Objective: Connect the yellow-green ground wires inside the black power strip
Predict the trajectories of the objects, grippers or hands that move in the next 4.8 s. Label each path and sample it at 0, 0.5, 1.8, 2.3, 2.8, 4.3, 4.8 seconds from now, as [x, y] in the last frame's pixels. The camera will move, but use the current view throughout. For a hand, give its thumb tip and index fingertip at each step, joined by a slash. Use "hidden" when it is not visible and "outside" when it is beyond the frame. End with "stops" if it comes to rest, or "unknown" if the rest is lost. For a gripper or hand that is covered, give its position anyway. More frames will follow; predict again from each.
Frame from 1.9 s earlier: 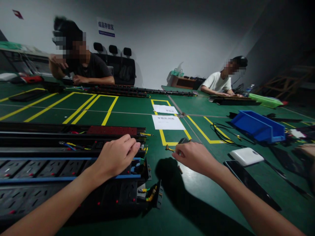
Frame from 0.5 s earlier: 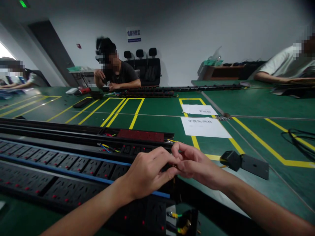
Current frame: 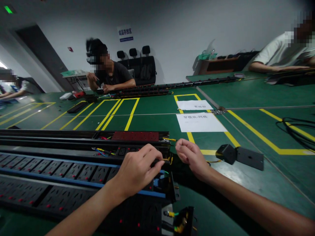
yellow-green ground wire of the end cap: [215, 161] [215, 161] [223, 161] [223, 162] [224, 162] [222, 163] [221, 163]
left hand: [161, 162]/[161, 162] [161, 161]/[157, 161] [167, 150]/[164, 152] [165, 149]/[163, 150] [166, 151]/[165, 153] [166, 154]/[165, 156] [165, 154]/[164, 156]
right hand: [175, 147]/[178, 151] [172, 146]/[172, 151] [168, 155]/[170, 156] [168, 155]/[172, 157] [168, 155]/[173, 156] [171, 146]/[174, 155] [173, 146]/[176, 154]

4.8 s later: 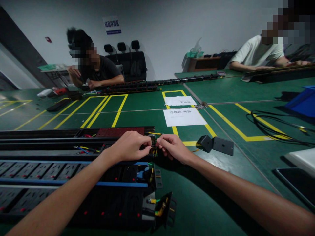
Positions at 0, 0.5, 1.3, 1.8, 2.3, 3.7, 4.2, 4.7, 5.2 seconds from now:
right hand: [156, 140]/[159, 147] [157, 140]/[161, 150] [157, 140]/[161, 150] [158, 140]/[163, 150] [158, 140]/[158, 147] [160, 145]/[156, 144] [159, 144]/[155, 143] [159, 144]/[156, 143] [157, 142]/[156, 144]

